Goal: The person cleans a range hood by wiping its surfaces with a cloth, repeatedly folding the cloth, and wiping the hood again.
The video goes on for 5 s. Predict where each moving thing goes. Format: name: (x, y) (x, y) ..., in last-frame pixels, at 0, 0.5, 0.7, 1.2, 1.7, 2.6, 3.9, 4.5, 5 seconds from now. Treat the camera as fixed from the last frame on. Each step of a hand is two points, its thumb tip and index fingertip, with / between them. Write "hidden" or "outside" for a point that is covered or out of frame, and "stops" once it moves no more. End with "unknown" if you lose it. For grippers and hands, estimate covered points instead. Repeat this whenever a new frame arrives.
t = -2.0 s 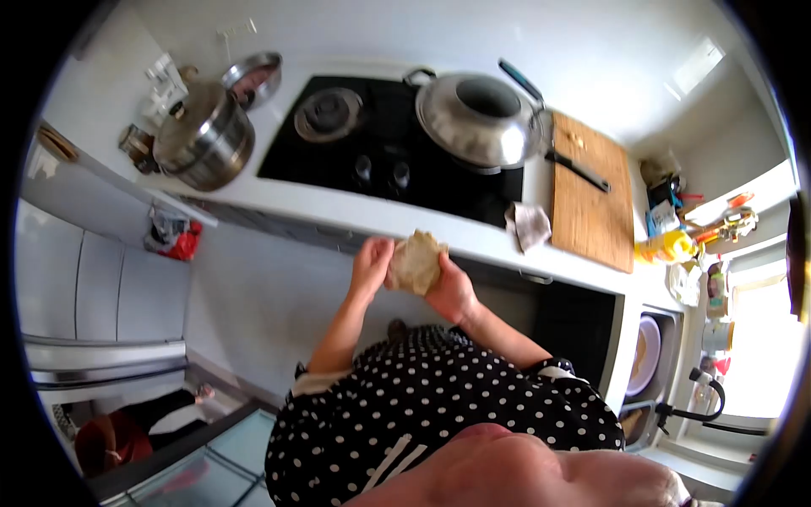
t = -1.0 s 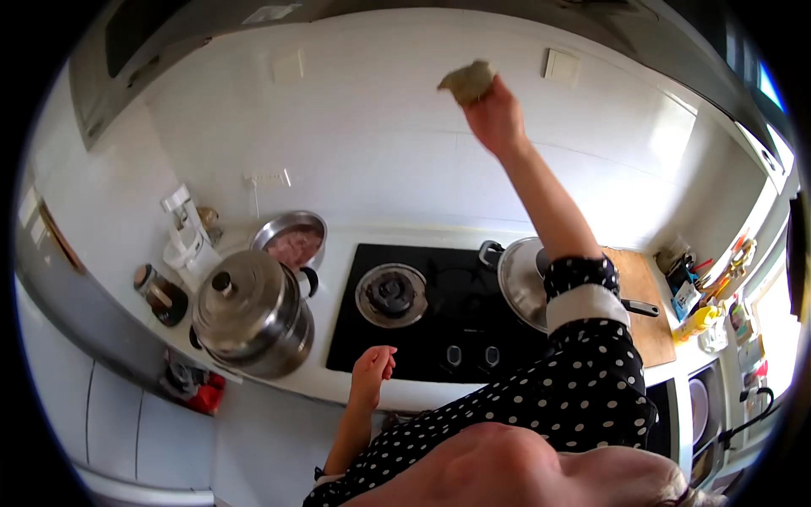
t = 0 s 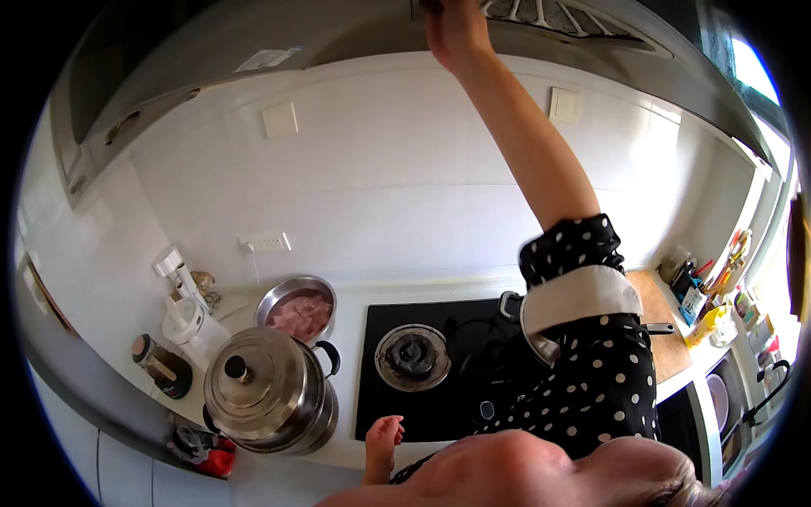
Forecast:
stained beige cleaning cloth: (432, 5) (443, 6) (448, 6) outside (466, 2) (449, 7) outside (455, 12) (483, 4)
left hand: (396, 419)/(402, 417) (403, 420)/(408, 420) (406, 417)/(410, 416) (405, 415)/(408, 414) (405, 412)/(406, 411) (402, 408)/(402, 407) (396, 402)/(396, 401) (396, 388)/(396, 387) (398, 396)/(398, 395)
right hand: outside outside outside outside outside outside outside (454, 12)/(457, 9) (474, 8)/(478, 6)

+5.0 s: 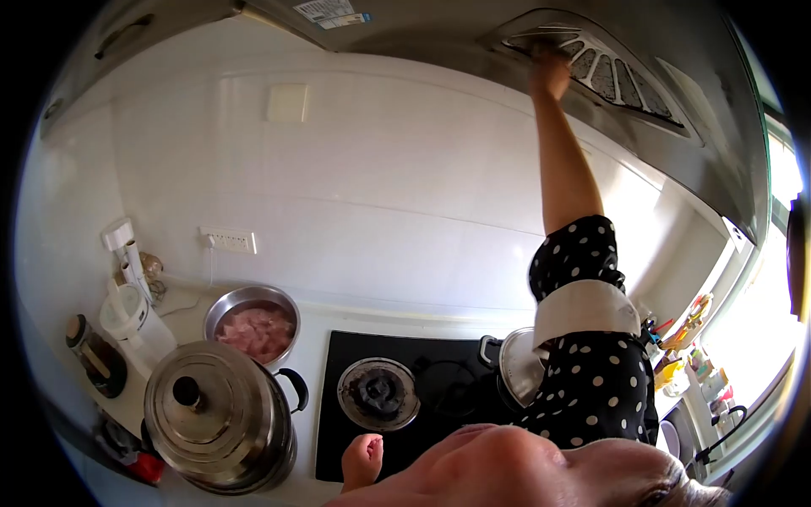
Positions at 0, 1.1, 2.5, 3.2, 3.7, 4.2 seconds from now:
stained beige cleaning cloth: (545, 48) (543, 57) (631, 261) (653, 226) (666, 205) (727, 364)
left hand: (380, 441)/(379, 439) (432, 430)/(430, 427) (637, 269)/(624, 262) (542, 31)/(530, 27) (674, 202)/(665, 190) (729, 360)/(727, 357)
right hand: (536, 49)/(538, 47) (545, 70)/(541, 59) (638, 256)/(624, 248) (669, 333)/(663, 327) (703, 380)/(700, 378) (728, 394)/(724, 387)

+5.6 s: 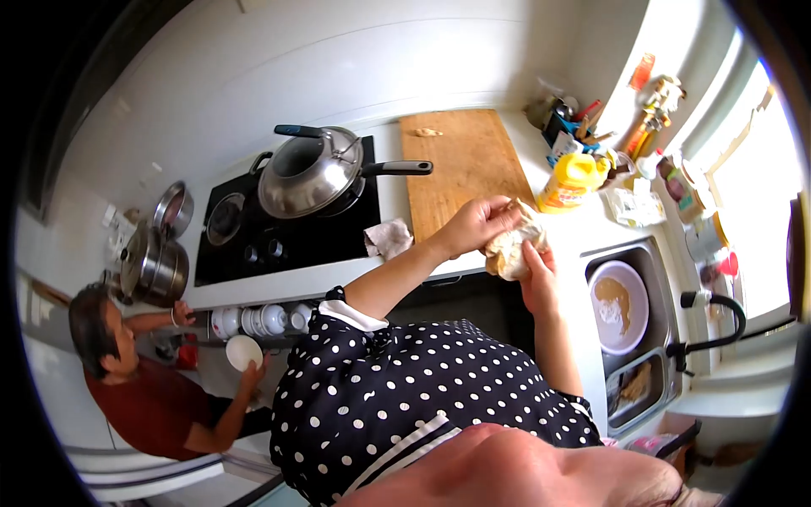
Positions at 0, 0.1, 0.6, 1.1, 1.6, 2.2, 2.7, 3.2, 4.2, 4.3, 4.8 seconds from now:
stained beige cleaning cloth: (514, 242) (517, 245) (500, 185) hidden hidden outside hidden hidden outside outside outside
left hand: (516, 216)/(521, 220) (514, 237)/(522, 234) (487, 168)/(494, 165) outside outside outside outside outside outside outside outside
right hand: (527, 243)/(526, 228) (531, 245)/(530, 228) (563, 255)/(554, 248) (556, 257)/(553, 252) (531, 226)/(529, 222) (543, 248)/(541, 243) (528, 239)/(527, 235) (526, 235)/(524, 231) (544, 255)/(542, 251) (546, 260)/(543, 256) (549, 261)/(546, 258)

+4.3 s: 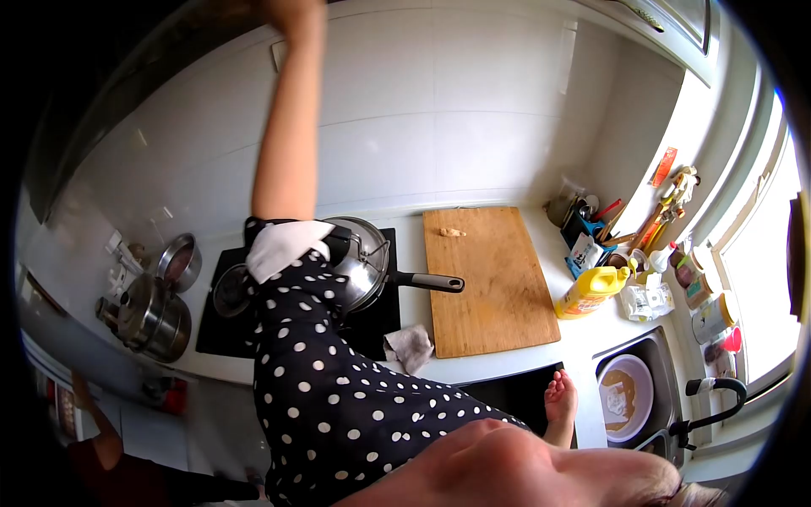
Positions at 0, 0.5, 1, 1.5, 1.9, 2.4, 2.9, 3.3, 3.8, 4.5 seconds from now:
stained beige cleaning cloth: (241, 10) outside outside outside outside outside outside outside (268, 1) outside
right hand: (565, 375)/(562, 370) (567, 375)/(564, 371) (544, 365)/(541, 361) (549, 374)/(545, 370) (537, 378)/(536, 374) (530, 384)/(529, 379) (531, 395)/(530, 390) (536, 404)/(536, 398) (542, 397)/(542, 392) (544, 383)/(543, 379)

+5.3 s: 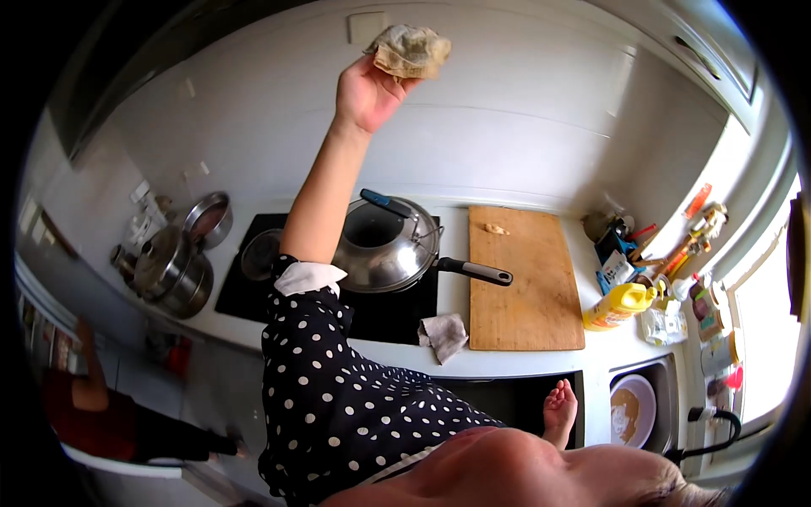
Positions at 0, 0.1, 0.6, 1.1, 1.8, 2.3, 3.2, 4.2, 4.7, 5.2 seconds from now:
stained beige cleaning cloth: (409, 52) (398, 81) (274, 151) (281, 147) (235, 214) (309, 3) outside outside (261, 1) outside
left hand: (372, 51)/(401, 33) (358, 76)/(389, 60) (244, 132)/(253, 126) (276, 138)/(284, 130) (222, 236)/(226, 227) (230, 282)/(235, 277) (243, 275)/(248, 271) (237, 276)/(242, 273) (235, 271)/(240, 269) (235, 270)/(240, 266)
right hand: (568, 383)/(566, 379) (566, 374)/(563, 371) (529, 390)/(525, 383) (439, 327)/(435, 317) (240, 201)/(241, 202) outside outside outside (261, 7)/outside outside

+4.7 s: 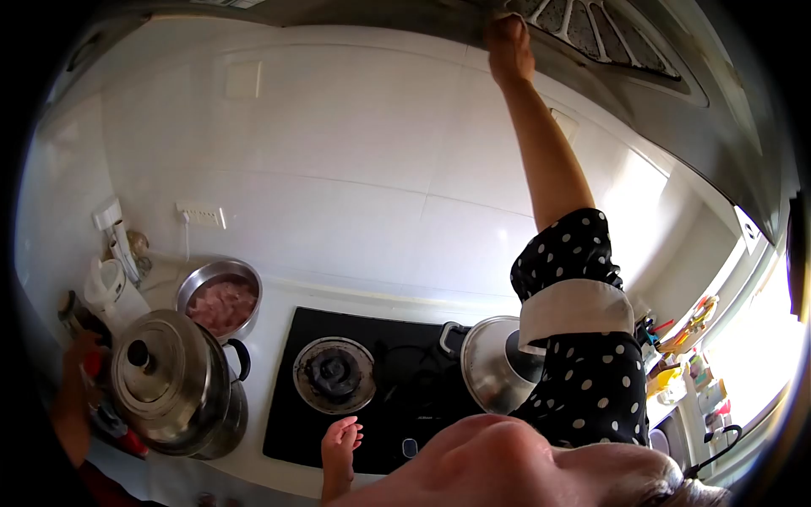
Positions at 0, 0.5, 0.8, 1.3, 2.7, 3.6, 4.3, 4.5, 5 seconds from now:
stained beige cleaning cloth: (504, 25) (574, 62) (567, 56) (537, 23) (485, 7) (405, 173) (418, 325) (417, 334) (329, 335)
left hand: (354, 427)/(356, 420) (352, 425)/(354, 417) (360, 423)/(362, 416) (349, 427)/(350, 420) (336, 421)/(338, 415) (391, 342)/(376, 315) (422, 332)/(398, 308) (416, 343)/(402, 325) (301, 339)/(330, 315)
right hand: (504, 35)/(514, 26) (560, 63)/(571, 57) (550, 64)/(558, 52) (520, 24)/(530, 20) outside (422, 142)/(413, 160) (426, 313)/(412, 301) (424, 320)/(414, 298) (334, 345)/(324, 313)

